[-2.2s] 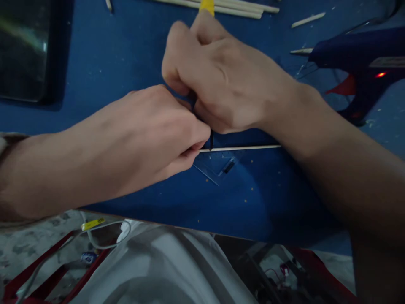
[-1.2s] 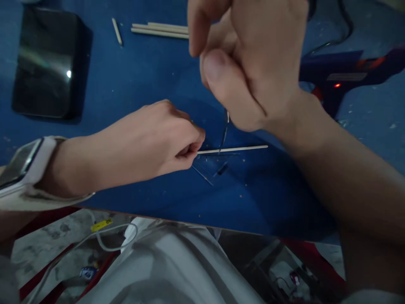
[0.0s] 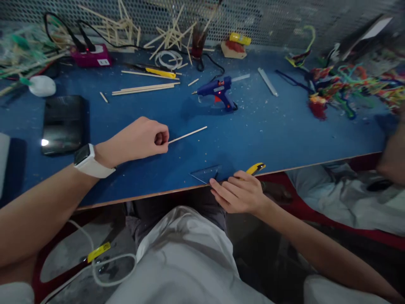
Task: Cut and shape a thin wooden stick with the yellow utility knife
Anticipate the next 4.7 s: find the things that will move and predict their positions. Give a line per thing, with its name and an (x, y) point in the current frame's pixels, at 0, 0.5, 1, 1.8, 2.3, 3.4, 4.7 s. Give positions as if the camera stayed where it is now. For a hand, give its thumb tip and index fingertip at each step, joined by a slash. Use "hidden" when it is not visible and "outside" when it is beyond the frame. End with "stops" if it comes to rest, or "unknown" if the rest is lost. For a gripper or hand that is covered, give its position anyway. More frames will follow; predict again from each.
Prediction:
thin wooden stick: (185, 136) (187, 142) (187, 160) (186, 164) stops
yellow utility knife: (252, 171) (236, 124) (190, 124) (183, 144) (184, 145) (181, 148) hidden
clear plastic set square: (208, 176) (204, 110) (165, 102) stops
left hand: (165, 144)/(160, 146) (165, 145)/(164, 147) (168, 144)/(167, 151) (175, 144)/(172, 153) stops
right hand: (208, 190)/(209, 183) (214, 111)/(208, 111) (185, 139)/(184, 132) (187, 146)/(179, 149) (185, 146)/(181, 149) (182, 148)/(184, 153) (184, 146)/(183, 149)

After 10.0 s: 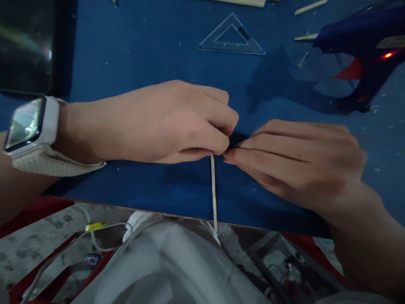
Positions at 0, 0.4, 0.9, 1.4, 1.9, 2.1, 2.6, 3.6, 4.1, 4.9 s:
left hand: (221, 151)/(207, 155) (221, 145)/(205, 156) (227, 147)/(207, 155) (227, 148)/(206, 156) (222, 148)/(203, 155) (231, 144)/(206, 154) (225, 145)/(207, 156) (227, 146)/(205, 157) (218, 145)/(203, 160) (45, 51)/outside
right hand: (230, 147)/(227, 159) (231, 147)/(233, 163) (229, 148)/(228, 159) (230, 148)/(231, 163) (220, 154)/(226, 162) (234, 152)/(224, 154) (236, 150)/(227, 158) (226, 153)/(221, 158) (241, 149)/(227, 162) (233, 149)/(224, 160)

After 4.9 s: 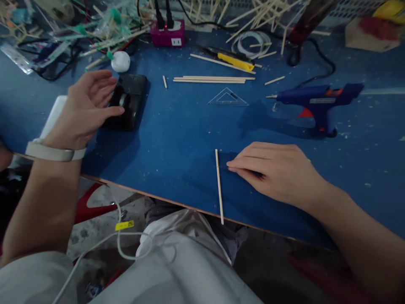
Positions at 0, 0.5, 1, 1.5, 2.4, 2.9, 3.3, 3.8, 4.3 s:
left hand: (131, 109)/(113, 74) (129, 110)/(114, 75) (123, 95)/(110, 74) (210, 153)/(214, 160) (217, 152)/(217, 163) (216, 151)/(216, 163) (218, 154)/(213, 163) (216, 155)/(213, 165) (215, 155)/(214, 164)

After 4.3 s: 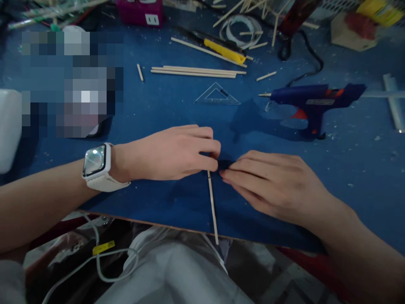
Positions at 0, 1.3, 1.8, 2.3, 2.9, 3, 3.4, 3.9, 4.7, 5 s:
thin wooden stick: (212, 202) (214, 186) stops
left hand: (206, 162)/(204, 170) (209, 151)/(207, 158) (209, 150)/(207, 158) (210, 153)/(202, 163) (212, 157)/(205, 165) stops
right hand: (229, 172)/(219, 175) (224, 157)/(219, 161) (224, 158)/(221, 165) (227, 158)/(220, 163) (227, 158)/(220, 164) (227, 158)/(220, 164) (228, 159)/(218, 164) (228, 157)/(219, 164) (227, 159)/(223, 164) (222, 160)/(220, 165)

